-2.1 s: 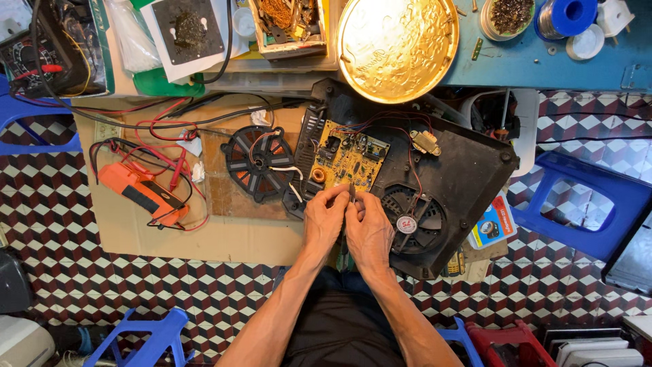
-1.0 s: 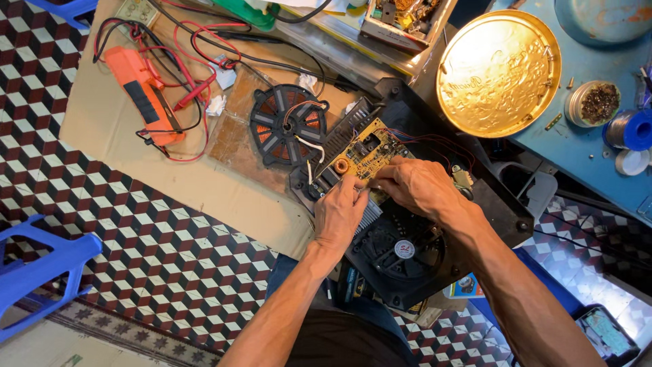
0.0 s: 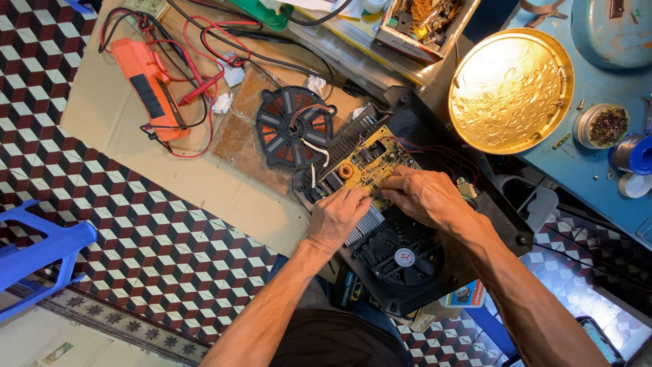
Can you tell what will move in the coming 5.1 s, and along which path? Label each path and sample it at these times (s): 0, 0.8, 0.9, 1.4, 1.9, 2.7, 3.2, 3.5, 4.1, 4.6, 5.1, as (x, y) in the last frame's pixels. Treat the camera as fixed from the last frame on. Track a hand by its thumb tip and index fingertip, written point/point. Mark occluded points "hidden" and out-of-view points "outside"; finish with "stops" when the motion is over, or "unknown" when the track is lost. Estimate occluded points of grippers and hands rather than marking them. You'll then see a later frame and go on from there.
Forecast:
left hand: (367, 200)/(361, 198) (315, 210)/(302, 207) (323, 207)/(312, 207) (335, 214)/(331, 200) (333, 213)/(325, 200) (333, 212)/(323, 202) (334, 212)/(321, 200) (331, 212)/(321, 199) (334, 212)/(320, 202) (333, 212)/(318, 198) (341, 213)/(318, 215)
right hand: (389, 196)/(384, 189) (383, 211)/(383, 189) (378, 211)/(382, 189) (363, 209)/(370, 189) (362, 200)/(367, 183) (366, 196)/(371, 179) (365, 200)/(373, 179) (362, 197)/(369, 179) (366, 197)/(373, 180) (363, 200)/(370, 181) (362, 195)/(374, 185)

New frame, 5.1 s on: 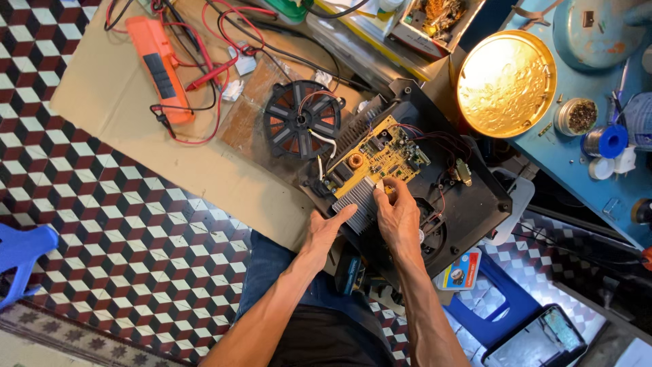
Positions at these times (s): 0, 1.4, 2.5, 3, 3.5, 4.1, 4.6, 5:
green utility knife: hidden (365, 245) (372, 202) (372, 203) (372, 203) (374, 207) (374, 205) (378, 201)
left hand: (354, 210)/(324, 213) (358, 182)/(355, 171) (353, 182)/(353, 181) stops
right hand: (379, 191)/(386, 183) (392, 211)/(366, 211) (372, 198)/(371, 198) (373, 198)/(370, 200) (372, 199)/(370, 203) (373, 199)/(371, 198) (374, 199)/(374, 201) (378, 198)/(375, 197)

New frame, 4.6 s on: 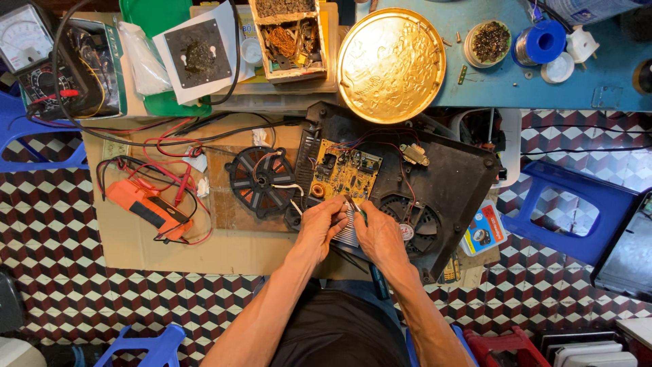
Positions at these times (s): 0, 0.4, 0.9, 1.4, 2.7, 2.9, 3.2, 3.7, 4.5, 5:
green utility knife: (363, 216) (362, 212) hidden hidden (403, 168) (403, 165) (404, 164) (430, 189) hidden hidden
left hand: (338, 202)/(342, 198) (338, 201)/(342, 197) (341, 201)/(343, 199) (338, 199)/(340, 196) (339, 201)/(340, 193) (338, 202)/(340, 192) (338, 201)/(336, 190) (328, 215)/(326, 210) (336, 238)/(325, 233) (330, 242)/(322, 233)
right hand: (358, 213)/(363, 210) (358, 212)/(360, 208) (351, 191)/(356, 189) (355, 192)/(358, 190) (363, 194)/(353, 191) (361, 193)/(352, 189) (360, 195)/(351, 190) (358, 192)/(350, 174) (328, 216)/(322, 200) (325, 214)/(324, 199)

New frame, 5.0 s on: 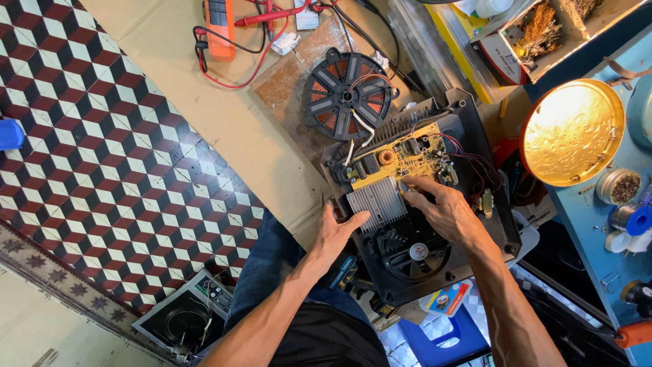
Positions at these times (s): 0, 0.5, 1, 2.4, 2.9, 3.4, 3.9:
left hand: (366, 215)/(351, 200) (367, 212)/(349, 198) (361, 211)/(343, 199) (366, 212)/(350, 207) (379, 213)/(374, 214) (377, 211)/(366, 218) (376, 208)/(368, 216)
right hand: (407, 194)/(405, 182) (409, 188)/(407, 176) (411, 195)/(406, 171) (412, 217)/(415, 205) (408, 195)/(423, 193) (410, 193)/(416, 193) (413, 191)/(418, 191)

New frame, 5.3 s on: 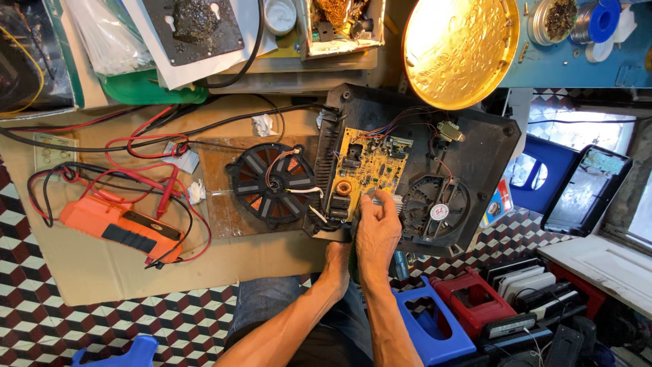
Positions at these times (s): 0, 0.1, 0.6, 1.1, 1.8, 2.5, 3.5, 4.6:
green utility knife: (354, 261) (353, 260) hidden hidden hidden hidden hidden (371, 274)
right hand: (366, 198)/(369, 194) (366, 197)/(373, 190) (364, 195)/(376, 187) (366, 192)/(376, 185) (369, 190)/(374, 187) (374, 191)/(380, 189) (393, 209)/(394, 191) (367, 208)/(375, 193)

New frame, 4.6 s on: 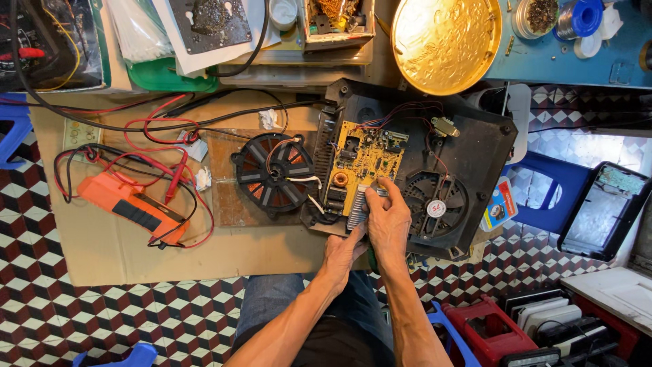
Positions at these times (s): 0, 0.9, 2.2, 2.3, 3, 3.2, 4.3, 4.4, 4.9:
green utility knife: (373, 257) (376, 256) hidden hidden hidden hidden (400, 197) stops
left hand: (362, 226)/(368, 223) (361, 225)/(366, 221) (372, 225)/(366, 227) (373, 227)/(369, 226) (374, 227)/(366, 228) (372, 226)/(366, 231) (377, 187)/(372, 187) stops
right hand: (369, 192)/(377, 180) (373, 189)/(379, 181) (392, 193)/(379, 179) (393, 193)/(382, 179) (399, 193)/(385, 180) (411, 175)/(396, 169) (404, 207)/(394, 184) stops

